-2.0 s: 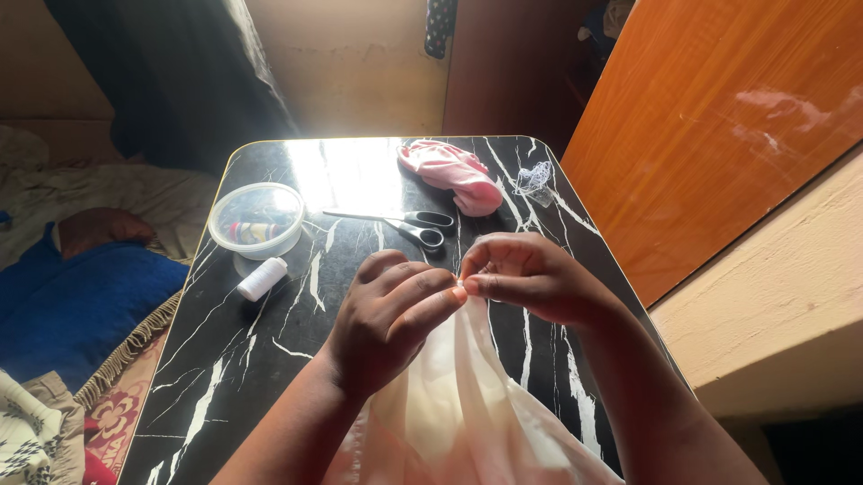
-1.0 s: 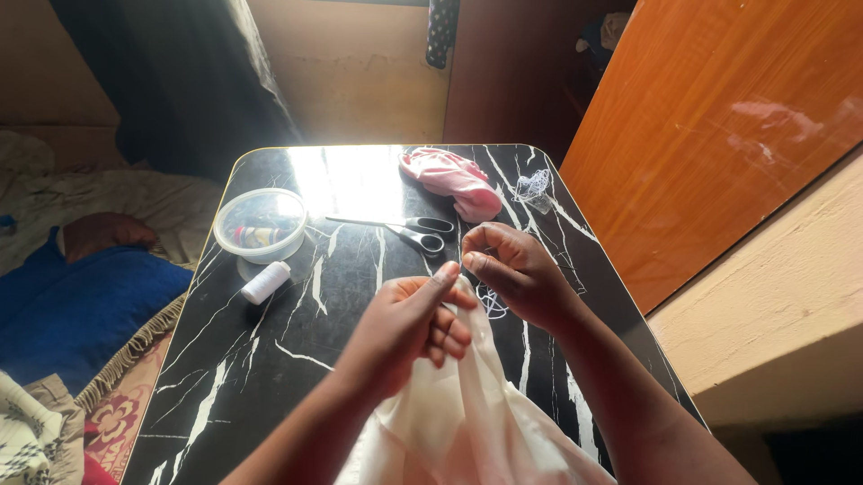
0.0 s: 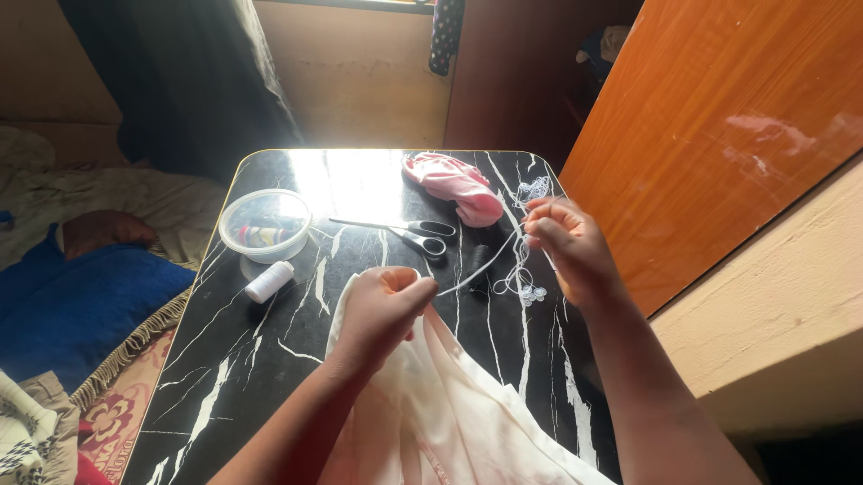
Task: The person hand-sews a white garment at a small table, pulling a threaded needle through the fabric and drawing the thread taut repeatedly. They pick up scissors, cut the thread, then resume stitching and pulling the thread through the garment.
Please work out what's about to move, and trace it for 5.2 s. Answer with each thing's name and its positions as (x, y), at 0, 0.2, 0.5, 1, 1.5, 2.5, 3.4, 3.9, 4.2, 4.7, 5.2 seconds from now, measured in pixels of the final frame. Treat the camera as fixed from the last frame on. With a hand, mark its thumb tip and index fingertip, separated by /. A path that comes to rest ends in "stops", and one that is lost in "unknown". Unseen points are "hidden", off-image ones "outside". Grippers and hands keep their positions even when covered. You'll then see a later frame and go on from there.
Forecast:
needle with white thread: (512, 242) (501, 254) (492, 257) (464, 271) (470, 267) (488, 242) (524, 243) (533, 255) (537, 247) (601, 271) (591, 281)
left hand: (429, 284)/(413, 313) (430, 285)/(418, 314) (442, 273)/(439, 296) (445, 314)/(432, 341) (443, 320)/(417, 321) (387, 249)/(387, 253) (341, 245)/(343, 251) (336, 244)/(336, 250) (338, 244)/(336, 252) (383, 242)/(379, 213) (392, 299)/(394, 283)
right hand: (533, 223)/(525, 225) (509, 252)/(509, 258) (504, 256)/(509, 249) (476, 265)/(475, 268) (489, 253)/(487, 258) (581, 235)/(575, 244) (692, 238)/(695, 247) (702, 259)/(702, 268) (719, 248)/(712, 253) (805, 218)/(807, 227) (717, 181)/(756, 173)

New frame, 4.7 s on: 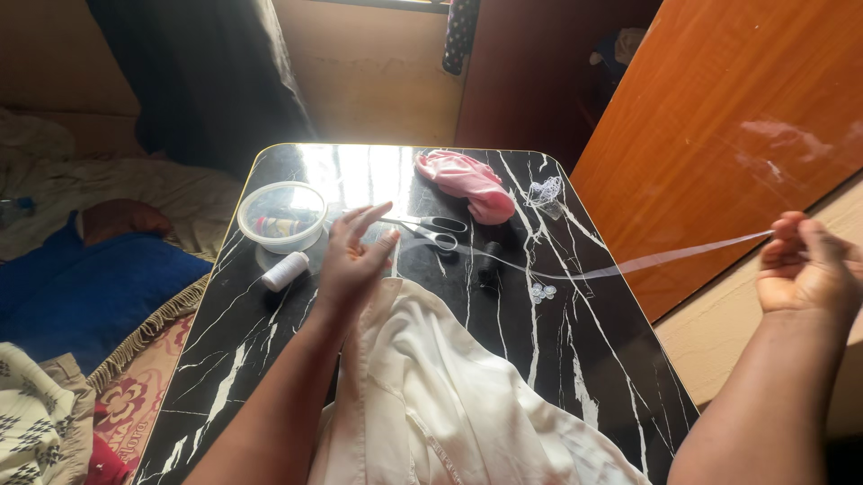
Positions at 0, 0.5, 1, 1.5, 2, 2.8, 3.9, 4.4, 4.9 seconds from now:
white garment: (434, 401) (445, 396) (443, 389) (465, 389) (469, 368) (475, 341) (475, 335) (472, 337) (468, 336)
needle with white thread: (607, 271) (597, 278) (468, 262) (454, 262) (469, 256) (470, 245) (471, 246) (456, 248) (450, 250)
left hand: (396, 234)/(392, 206) (403, 290)/(405, 274) (413, 284)/(406, 270) (444, 266)/(454, 282) (448, 272)/(458, 272) (447, 266)/(457, 270) (444, 263)/(456, 269) (443, 262)/(456, 267) (444, 259)/(453, 261)
right hand: (811, 220)/(814, 229) (724, 182)/(763, 175) (450, 316)/(459, 306) (464, 293)/(473, 287) (491, 254)/(482, 234) (466, 274)/(468, 272) (463, 274)/(466, 274) (462, 267)/(466, 267) (454, 263)/(463, 259)

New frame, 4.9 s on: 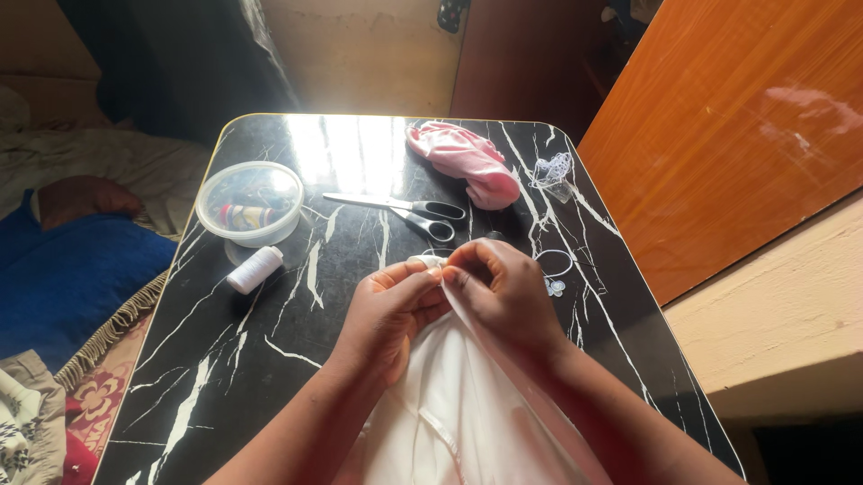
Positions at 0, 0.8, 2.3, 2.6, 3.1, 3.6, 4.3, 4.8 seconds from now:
needle with white thread: (442, 259) (456, 256) (447, 263) (471, 278) (474, 269) (466, 273) (501, 277) (620, 257)
left hand: (435, 270)/(446, 270) (440, 274)/(451, 276) (444, 276)/(456, 283) (444, 279)/(454, 285) (462, 304)/(466, 297) (456, 292)/(461, 291) (470, 314)/(471, 321) (457, 307)/(461, 316)
right hand: (447, 274)/(458, 268) (456, 288)/(481, 289) (458, 284)/(455, 276) (478, 281)/(475, 283) (474, 264)/(476, 258) (467, 275)/(466, 274) (541, 207)/(531, 208) (827, 206)/(850, 197)

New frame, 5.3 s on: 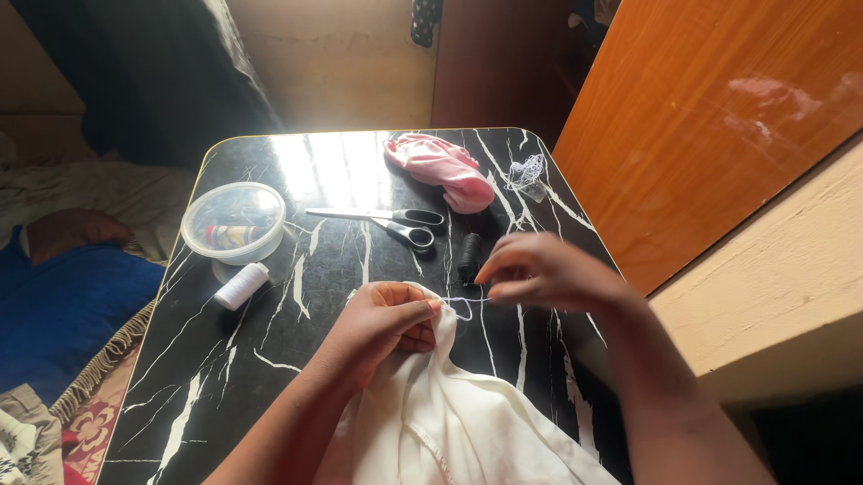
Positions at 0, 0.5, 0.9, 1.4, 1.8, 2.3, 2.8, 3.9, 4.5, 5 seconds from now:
needle with white thread: (468, 300) (493, 248) (552, 221) (567, 217) (567, 203) (564, 200) (562, 206) (497, 280) (457, 290) (459, 289)
left hand: (436, 302)/(437, 316) (438, 303)/(440, 314) (440, 303)/(443, 314) (441, 306)/(442, 317) (439, 294)/(417, 287) (446, 316)/(457, 304) (446, 319)/(446, 312) (447, 306)/(435, 256) (438, 296)/(416, 243) (437, 295)/(414, 243)
right hand: (491, 294)/(484, 284) (514, 232)/(515, 233) (627, 170)/(625, 164) (670, 159)/(667, 164) (672, 156)/(661, 162) (675, 150)/(666, 153) (699, 149)/(686, 158) (504, 240)/(499, 229) (463, 298)/(456, 289) (464, 295)/(461, 288)

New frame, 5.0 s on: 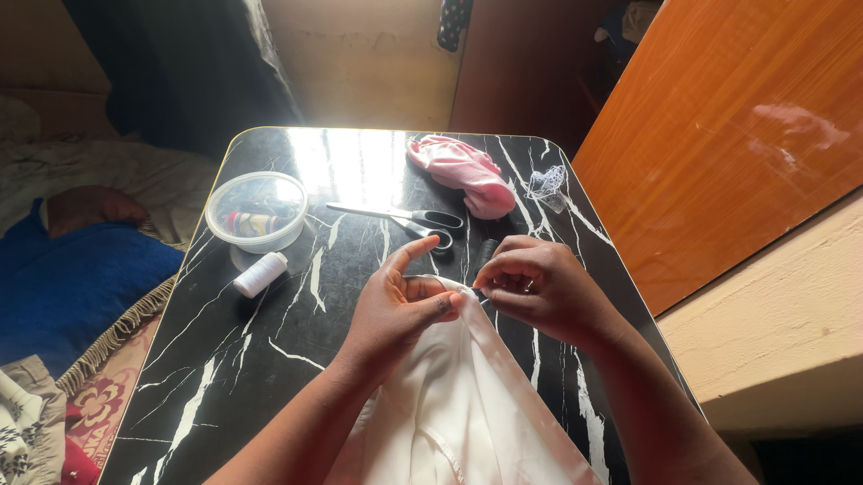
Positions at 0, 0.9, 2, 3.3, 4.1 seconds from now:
needle with white thread: (479, 290) (465, 282) (471, 294) (459, 275) (450, 270)
left hand: (458, 294)/(435, 241) (449, 285)/(423, 236) (455, 287)/(396, 214) (447, 274)/(437, 257) (449, 277)/(445, 268)
right hand: (484, 296)/(481, 289) (478, 290)/(470, 278) (475, 286)/(471, 281) (476, 287)/(468, 279) (466, 284)/(465, 272)

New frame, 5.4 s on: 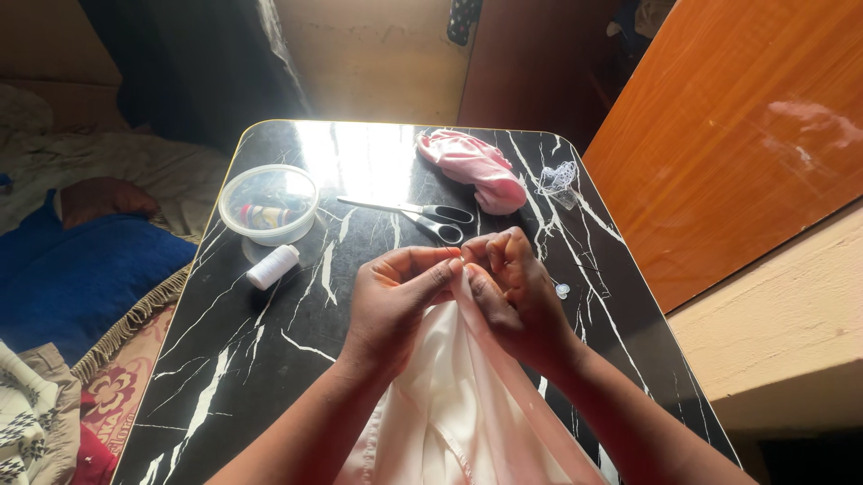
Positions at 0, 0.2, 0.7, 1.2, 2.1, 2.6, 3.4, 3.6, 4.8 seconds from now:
white garment: (462, 397) (463, 400) (459, 395) (455, 399) (464, 408) (469, 410) (461, 421) (460, 416) (457, 424)
needle with white thread: (461, 256) (472, 274) (471, 272) (474, 273) (494, 277) (475, 278) (470, 286) (463, 275) (466, 280)
left hand: (451, 263)/(458, 256) (447, 262)/(456, 254) (443, 258)/(449, 245) (450, 268)/(458, 251) (474, 295)/(475, 281) (473, 298)/(475, 283) (464, 287)/(462, 279) (466, 285)/(458, 281) (467, 288)/(465, 283)
right hand: (473, 273)/(484, 266) (484, 268)/(482, 253) (480, 280)/(478, 272) (492, 268)/(488, 273) (493, 260)/(488, 255) (476, 289)/(485, 281) (474, 278)/(471, 271) (468, 282)/(470, 276) (472, 276)/(470, 271)

